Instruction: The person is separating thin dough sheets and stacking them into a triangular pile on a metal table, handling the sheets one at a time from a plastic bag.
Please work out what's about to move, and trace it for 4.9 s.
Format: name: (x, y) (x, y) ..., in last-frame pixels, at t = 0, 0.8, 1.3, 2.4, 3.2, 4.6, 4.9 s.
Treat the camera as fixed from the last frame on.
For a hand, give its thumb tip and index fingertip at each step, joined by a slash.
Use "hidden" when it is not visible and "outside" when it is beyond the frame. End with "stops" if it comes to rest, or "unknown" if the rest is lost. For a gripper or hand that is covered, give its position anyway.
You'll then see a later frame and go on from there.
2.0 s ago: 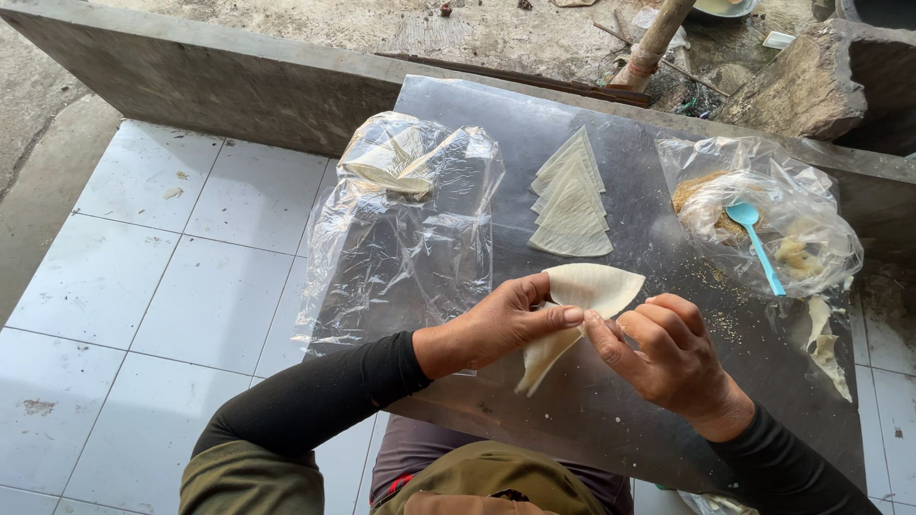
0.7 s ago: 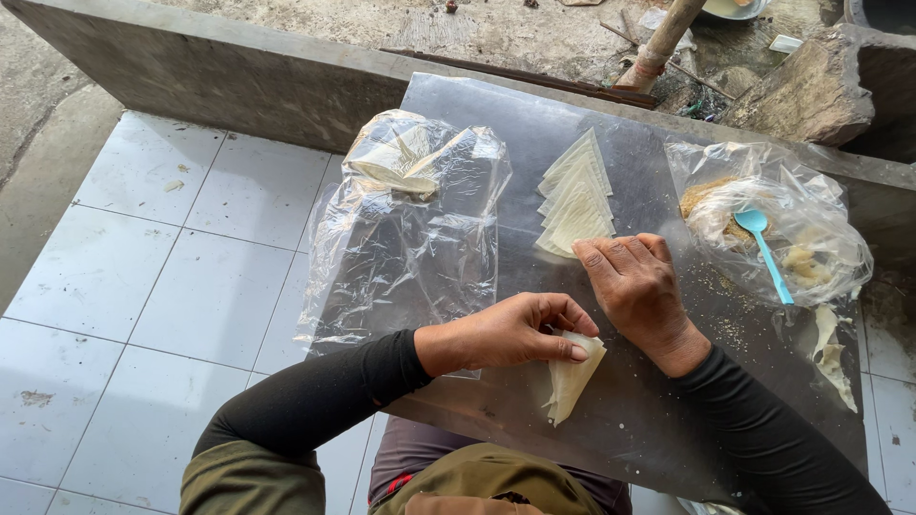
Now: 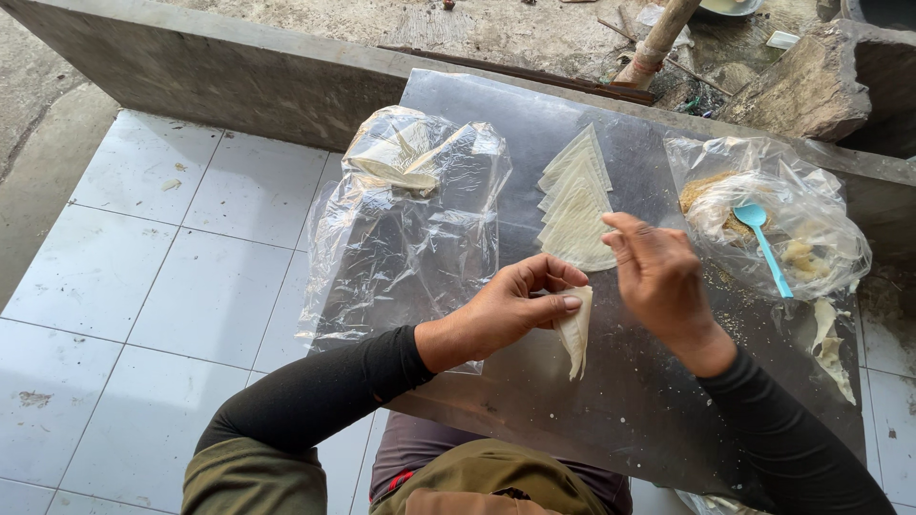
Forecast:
small bunch of dough sheets: (575, 326) (574, 330) (581, 345) (578, 349) (581, 374) (583, 346) (580, 334)
triangular dough sheet: hidden (612, 313) (642, 291) (583, 242) (583, 242) hidden hidden
triangular dough sheet: hidden hidden hidden (628, 291) (634, 186) (576, 249) (583, 251)
left hand: (574, 301)/(582, 284) (569, 310)/(582, 291) (578, 325)/(593, 312) (580, 329)/(599, 298) (586, 352)/(600, 342) (582, 325)/(595, 316) (578, 312)/(592, 296)
right hand: (610, 240)/(608, 217) (636, 301)/(626, 287) (672, 279)/(668, 253) (636, 312)/(629, 299) (631, 228)/(636, 210) (597, 261)/(593, 239) (616, 299)/(616, 281)

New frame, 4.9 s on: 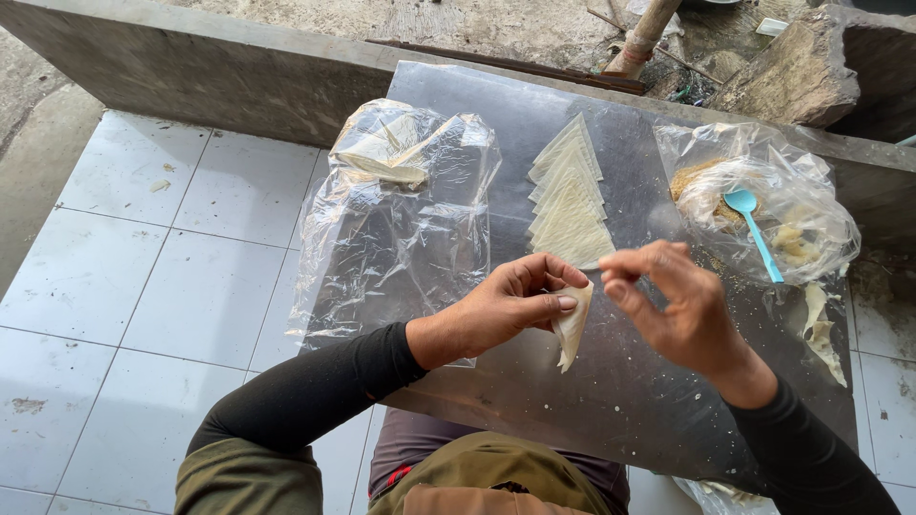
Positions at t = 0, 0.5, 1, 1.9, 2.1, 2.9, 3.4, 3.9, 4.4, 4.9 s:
small bunch of dough sheets: (571, 323) (577, 295) (578, 384) (569, 411) (565, 397) (570, 402) (558, 394) (543, 374) (543, 370) (558, 366)
triangular dough sheet: hidden hidden hidden (613, 381) (635, 329) (570, 245) (569, 265) (578, 266) stops
triangular dough sheet: hidden hidden hidden hidden hidden hidden hidden hidden (574, 379) (622, 215)
left hand: (569, 301)/(582, 285) (563, 294)/(575, 255) (529, 363)/(554, 369) (531, 386)/(537, 390) (528, 388)/(534, 390) (535, 389)/(539, 393) (523, 373)/(530, 381) (513, 366)/(528, 360) (536, 375)/(533, 359) (528, 373)/(529, 357)
right hand: (606, 286)/(606, 269) (585, 331)/(591, 304) (581, 435)/(590, 402) (632, 383)/(621, 373) (668, 311)/(658, 303) (573, 276)/(565, 261) (574, 284)/(571, 259) (555, 407)/(558, 375) (580, 373)/(575, 356) (623, 236)/(628, 224)

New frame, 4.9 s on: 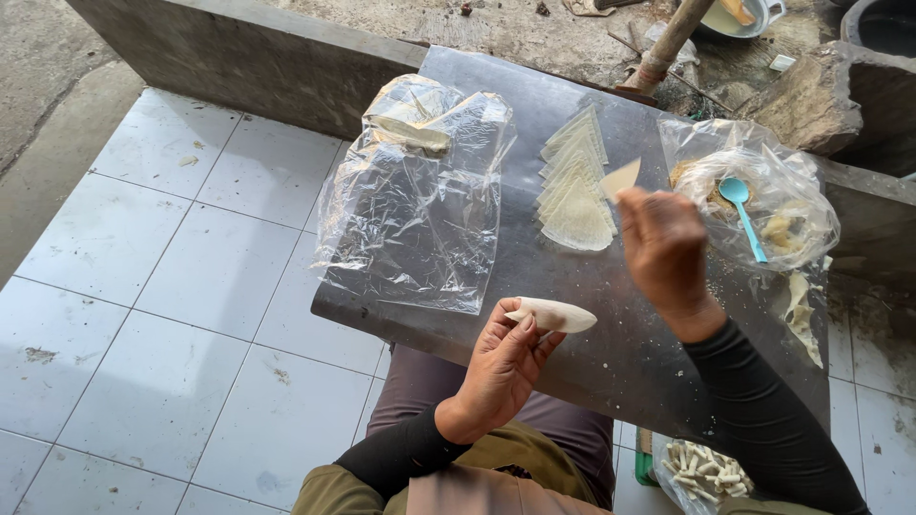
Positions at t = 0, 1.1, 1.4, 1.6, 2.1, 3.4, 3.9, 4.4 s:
small bunch of dough sheets: (554, 315) (555, 322) (553, 315) (531, 315) (581, 333) (633, 189) (569, 235) (570, 236)
triangular dough sheet: (620, 182) (570, 233) (574, 238) (574, 238) (574, 238) (574, 238) hidden hidden
left hand: (526, 320)/(528, 307) (525, 321)/(530, 311) (502, 305)/(532, 305) (498, 305)/(537, 303) (539, 336)/(524, 290) (524, 335)/(526, 308) (526, 347)/(531, 320) unknown
right hand: (620, 201)/(625, 190) (572, 251)/(569, 231) (569, 297)/(571, 268) (537, 351)/(530, 313) (594, 304)/(586, 283) (645, 195)/(664, 167) (572, 269)/(560, 243) (566, 273)/(556, 250)

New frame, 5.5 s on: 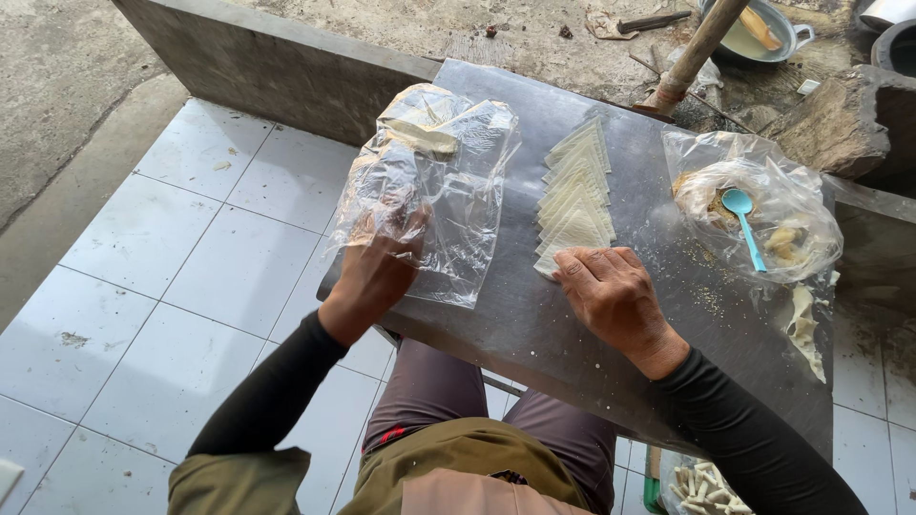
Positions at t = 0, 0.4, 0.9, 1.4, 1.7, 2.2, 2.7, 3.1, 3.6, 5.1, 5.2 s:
thick bunch of dough sheets: (422, 137) (422, 137) (427, 130) (433, 130) (428, 129) (432, 129) (432, 122) (438, 116) (422, 244) (583, 224) (582, 225)
left hand: (405, 255)/(423, 224) (433, 173)/(439, 154) (442, 149)/(445, 133) (444, 144)/(444, 130) (445, 135)/(444, 125) (440, 133)/(438, 125) (432, 128)/(430, 123) (432, 120)/(432, 125) (380, 255)/(379, 249) (543, 197)/(559, 203) (550, 210)/(555, 197)
right hand: (559, 274)/(559, 254) (562, 276)/(562, 256) (562, 277)/(561, 260) (562, 278)/(562, 260) (561, 278)/(562, 261) (560, 279)/(561, 261) (562, 279)/(563, 262) (561, 280)/(563, 262) (566, 280)/(565, 260) (599, 252)/(596, 230) (598, 252)/(596, 230)

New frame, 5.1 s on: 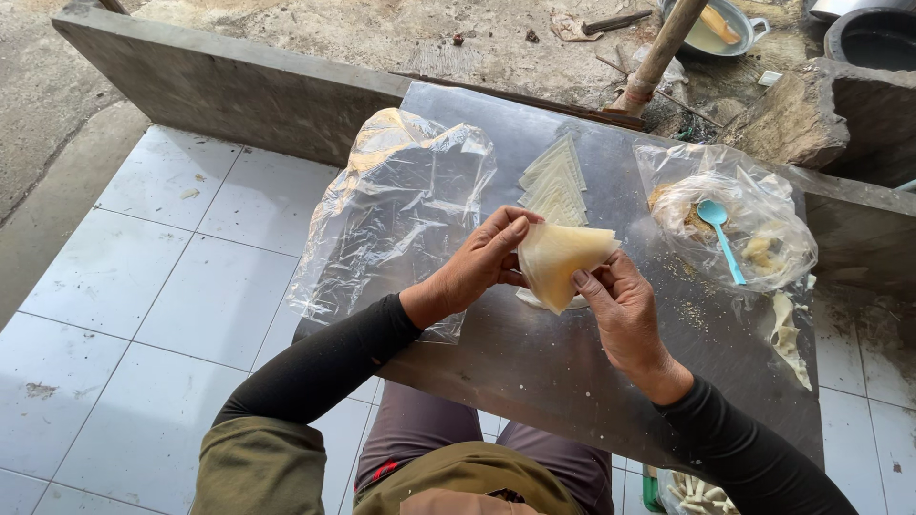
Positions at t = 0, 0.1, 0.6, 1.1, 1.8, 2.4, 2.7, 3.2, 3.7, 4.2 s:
thick bunch of dough sheets: (563, 260) (563, 261) (571, 262) (579, 268) (549, 253) (547, 254) (544, 259) (507, 207) stops
triangular dough sheet: hidden hidden hidden hidden hidden hidden (579, 269) (568, 250) (550, 274) (552, 271)
left hand: (520, 224)/(537, 225) (529, 235)/(532, 219) (538, 256)/(539, 232) (560, 319)/(570, 262) (523, 232)/(545, 233) (540, 259)/(550, 248) (540, 262)/(553, 247) (502, 213)/(509, 204) stops
right hand: (581, 274)/(576, 251) (580, 274)/(576, 251) (598, 270)/(588, 257) (601, 274)/(586, 255) (571, 287)/(577, 260) (568, 286)/(571, 264) (589, 272)/(584, 263) (584, 263)/(585, 253) (560, 298)/(551, 282) (550, 304)/(548, 285)

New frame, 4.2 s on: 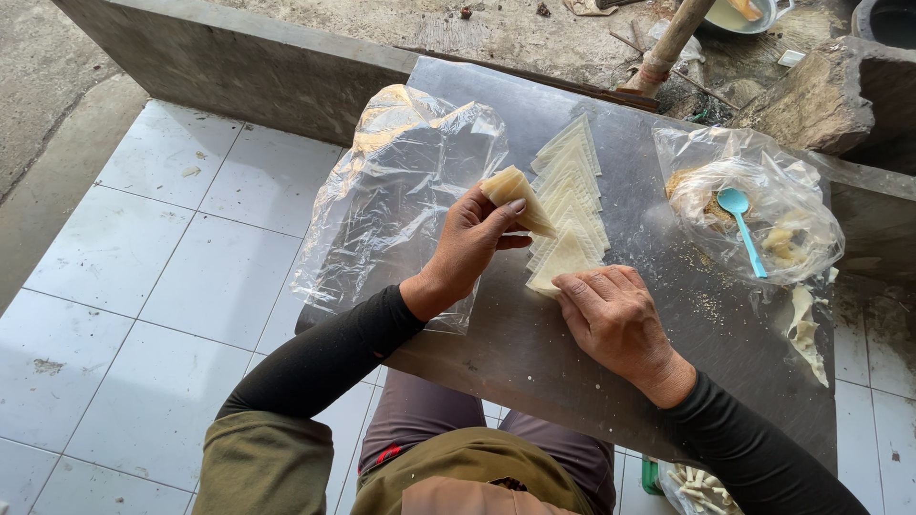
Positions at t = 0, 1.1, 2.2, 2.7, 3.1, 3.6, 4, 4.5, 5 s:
thick bunch of dough sheets: (517, 199) (557, 254) (519, 201) (520, 201) (529, 209) (559, 245) (561, 245) (565, 256) (541, 236)
triangular dough sheet: (564, 263) (559, 294) hidden hidden hidden hidden hidden hidden hidden
triangular dough sheet: hidden (589, 257) (561, 272) (561, 272) (556, 293) stops
triangular dough sheet: hidden hidden hidden hidden hidden hidden hidden (589, 259) (611, 231)
left hand: (515, 204)/(523, 193) (555, 259)/(564, 246) (521, 205)/(525, 199) (523, 207)/(528, 199) (526, 212)/(534, 205) (543, 236)/(561, 243) (555, 259)/(562, 256) (556, 262)/(557, 262) (534, 230)/(544, 223)
right hand: (561, 297)/(560, 278) (591, 274)/(592, 257) (566, 307)/(562, 289) (562, 312)/(558, 293) (559, 309)/(565, 289) (568, 290)/(584, 262) (571, 289)/(582, 268) (572, 292)/(584, 277) (630, 248)/(639, 240)

